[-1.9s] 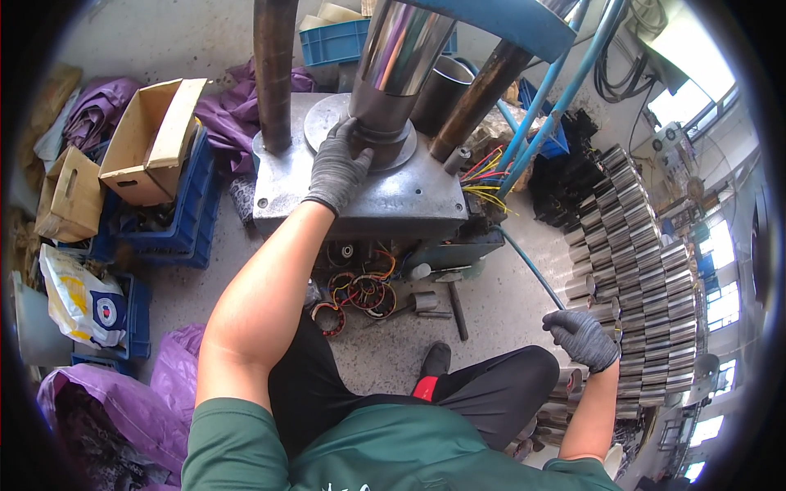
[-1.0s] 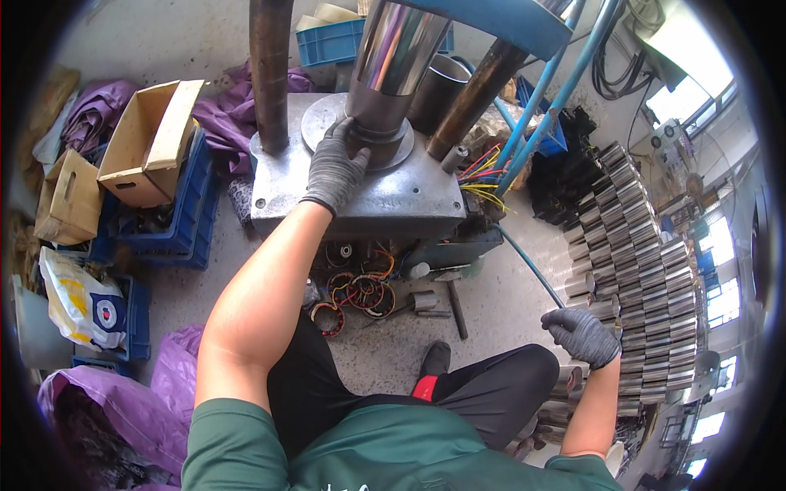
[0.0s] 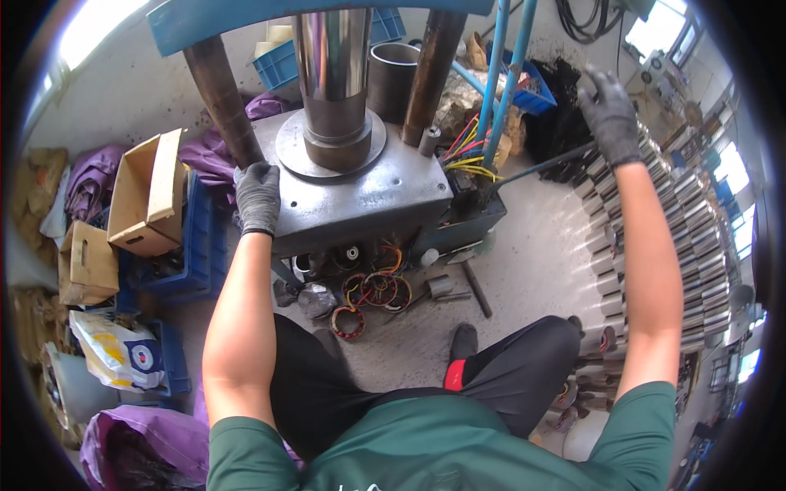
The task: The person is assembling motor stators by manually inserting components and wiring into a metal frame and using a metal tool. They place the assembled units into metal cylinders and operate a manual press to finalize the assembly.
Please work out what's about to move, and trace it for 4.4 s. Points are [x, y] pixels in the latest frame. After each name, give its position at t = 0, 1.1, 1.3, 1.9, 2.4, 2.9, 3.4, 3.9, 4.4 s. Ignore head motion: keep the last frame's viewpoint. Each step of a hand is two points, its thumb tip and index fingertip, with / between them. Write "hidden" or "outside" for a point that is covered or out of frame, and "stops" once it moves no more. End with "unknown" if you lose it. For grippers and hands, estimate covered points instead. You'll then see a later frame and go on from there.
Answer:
blue press lever with ball knob: [553, 161] [559, 160] [556, 160] [558, 162] [559, 163] [541, 219] [565, 230] [586, 242] [586, 242]
shiny steel cylinder housing: [333, 55] [333, 55] [333, 55] [333, 55] [333, 55] [333, 55] [356, 61] [349, 65] [417, 213]
left hand: [276, 168]/[267, 169] [304, 190]/[298, 180] [316, 197]/[308, 190] [374, 222]/[367, 197] [434, 273]/[438, 249] [441, 182]/[431, 186] [405, 154]/[410, 154] [335, 128]/[355, 111] [379, 174]/[379, 160]
right hand: [582, 88]/[589, 65] [578, 86]/[589, 93] [576, 85]/[585, 94] [579, 89]/[589, 96] [583, 92]/[591, 99] [586, 226]/[593, 206] [336, 28]/[342, 15] [329, 104]/[330, 96] [410, 223]/[407, 197]

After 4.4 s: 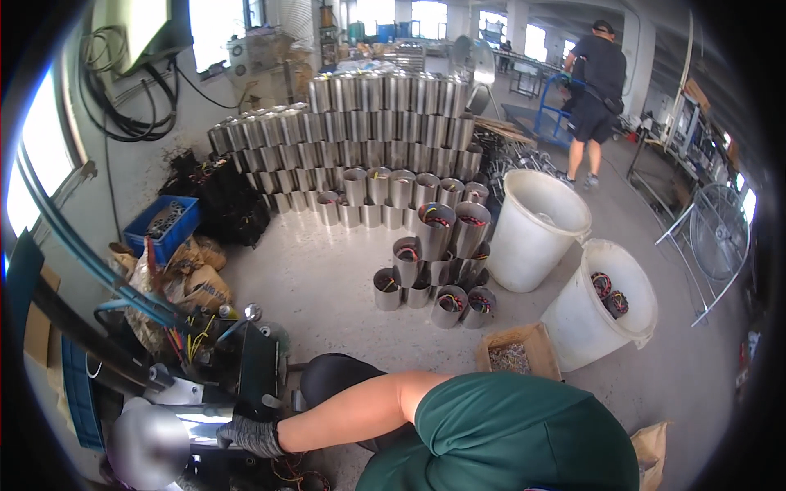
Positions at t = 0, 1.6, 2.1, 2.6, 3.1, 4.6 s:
shiny steel cylinder housing: [203, 426] [207, 408] [294, 329] [390, 327] [431, 356] hidden
dull gray metal press sleeve: hidden hidden [173, 429] [177, 431] [183, 434] [194, 419]
left hand: [175, 428]/[168, 417] [146, 395]/[139, 399] [138, 395]/[136, 404] [138, 394]/[133, 403] [131, 402]/[131, 414] [140, 407]/[136, 409]
right hand: [202, 443]/[186, 432] [238, 423]/[235, 424] [269, 310]/[258, 311] [368, 330]/[367, 334] [417, 380]/[420, 378] [279, 372]/[266, 368]

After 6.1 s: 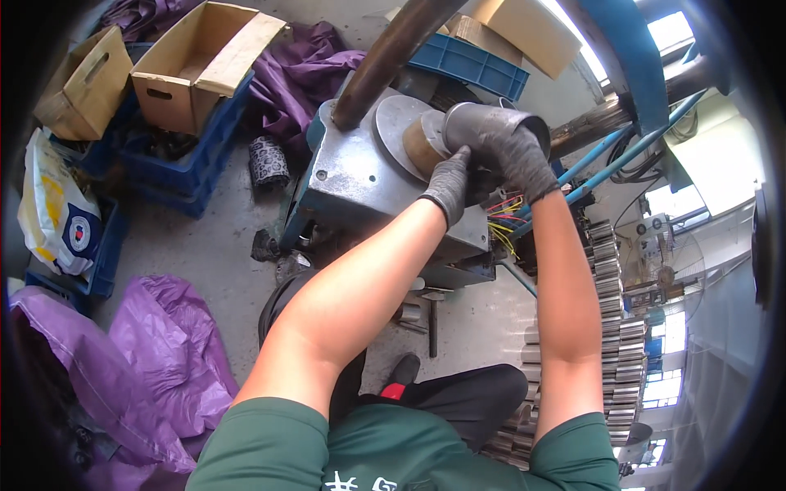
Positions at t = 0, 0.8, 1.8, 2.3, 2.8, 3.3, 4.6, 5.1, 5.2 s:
dull gray metal press sleeve: [489, 133] [463, 122] [459, 112] stops
stator ring with red coils and wires: [313, 308] [313, 308] [313, 308] [308, 305] hidden hidden [454, 247] [474, 276] [476, 276]
left hand: [468, 144]/[485, 157] [466, 228]/[449, 223] [417, 286]/[409, 272] [307, 337]/[303, 332] [320, 312]/[317, 303] [351, 315]/[347, 309] [464, 214]/[478, 216] [488, 238]/[481, 229] [491, 240]/[480, 233]
right hand: [491, 144]/[479, 132] [477, 83]/[461, 81] [497, 273]/[509, 258] [487, 298]/[491, 290] [466, 296]/[453, 271] [439, 297]/[423, 274] [487, 261]/[463, 252] [481, 282]/[474, 249] [482, 282]/[481, 249]

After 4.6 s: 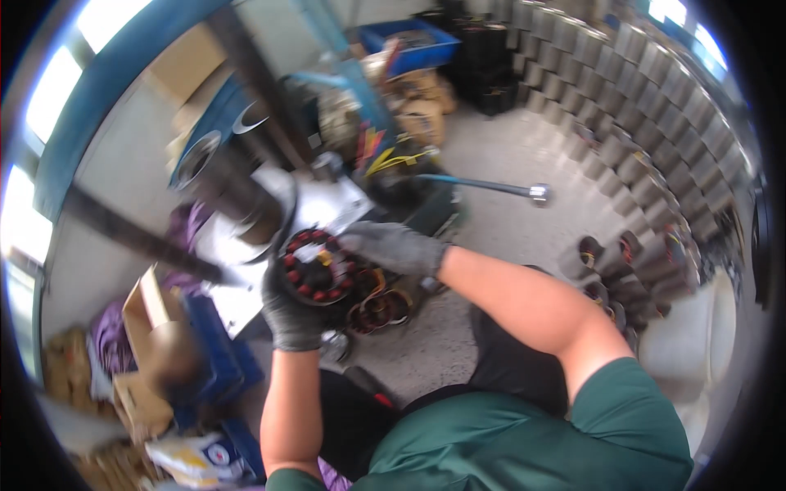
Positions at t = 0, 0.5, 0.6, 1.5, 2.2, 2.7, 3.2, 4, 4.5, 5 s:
stator ring with red coils and wires: [317, 265] [317, 283] [319, 279] [341, 260] [341, 265] [341, 274] [342, 277] [352, 276] [352, 271] [352, 268]
left hand: [270, 261]/[292, 234] [275, 274]/[297, 244] [283, 268]/[304, 244] [319, 268]/[310, 252] [320, 268]/[314, 256] [326, 263]/[321, 249] [323, 263]/[319, 258] [330, 265]/[320, 264] [336, 267]/[326, 266] [336, 264]/[341, 266]
right hand: [344, 243]/[344, 244] [342, 278]/[329, 247] [346, 274]/[335, 237] [365, 263]/[355, 224] [365, 267]/[358, 227] [368, 278]/[356, 232] [367, 280]/[359, 238] [370, 279]/[369, 235] [373, 273]/[373, 232] [370, 274]/[366, 233]

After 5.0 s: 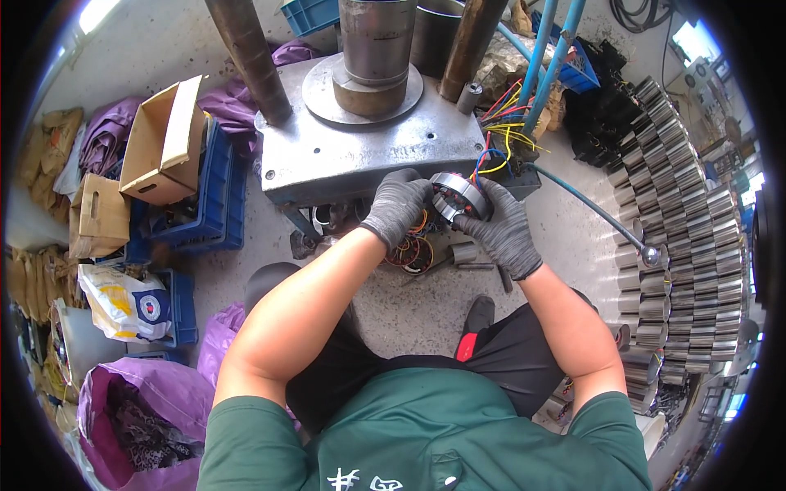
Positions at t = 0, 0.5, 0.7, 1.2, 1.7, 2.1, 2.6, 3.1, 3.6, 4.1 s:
stator ring with red coils and wires: [459, 200] [472, 169] [448, 165] [367, 141] [383, 150] [406, 177] [418, 183] [419, 190] [412, 184] [415, 183]
thin metal pick tool: hidden hidden hidden hidden [544, 98] [524, 171] [514, 208] [499, 217] [508, 205] [509, 210]
left hand: [427, 185]/[426, 189] [443, 165]/[420, 153] [443, 162]/[434, 149] [362, 149]/[363, 147] [377, 162]/[371, 153] [390, 190]/[399, 158] [403, 194]/[419, 164] [404, 198]/[416, 171] [397, 195]/[404, 168] [399, 198]/[409, 162]
right hand: [458, 216]/[477, 178] [488, 178]/[485, 162] [463, 180]/[459, 156] [492, 85]/[498, 83] [543, 94]/[536, 89] [540, 177]/[539, 156] [503, 207]/[504, 196] [489, 212]/[483, 202] [502, 207]/[489, 196] [503, 207]/[489, 198]

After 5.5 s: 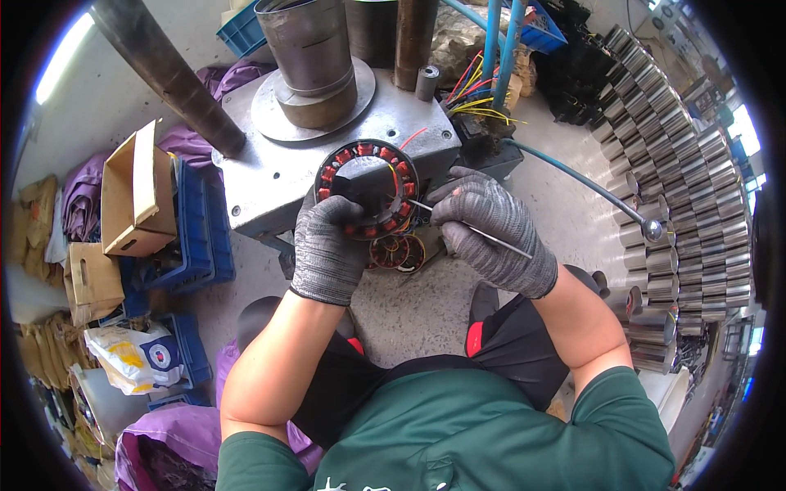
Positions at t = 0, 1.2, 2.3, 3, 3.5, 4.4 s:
stator ring with red coils and wires: [366, 189] [380, 188] [347, 156] [350, 157] [360, 160] [385, 169]
thin metal pick tool: [470, 228] [477, 197] [477, 207] [439, 217] [436, 226] [441, 244]
left hand: [351, 211]/[360, 166] [365, 210]/[376, 165] [358, 183]/[361, 173] [357, 183]/[363, 176] [372, 189]/[363, 176] [383, 194]/[373, 171]
right hand: [449, 229]/[438, 219] [442, 192]/[433, 167] [459, 207]/[458, 197] [426, 215]/[417, 203] [420, 219]/[414, 208] [426, 245]/[424, 226]

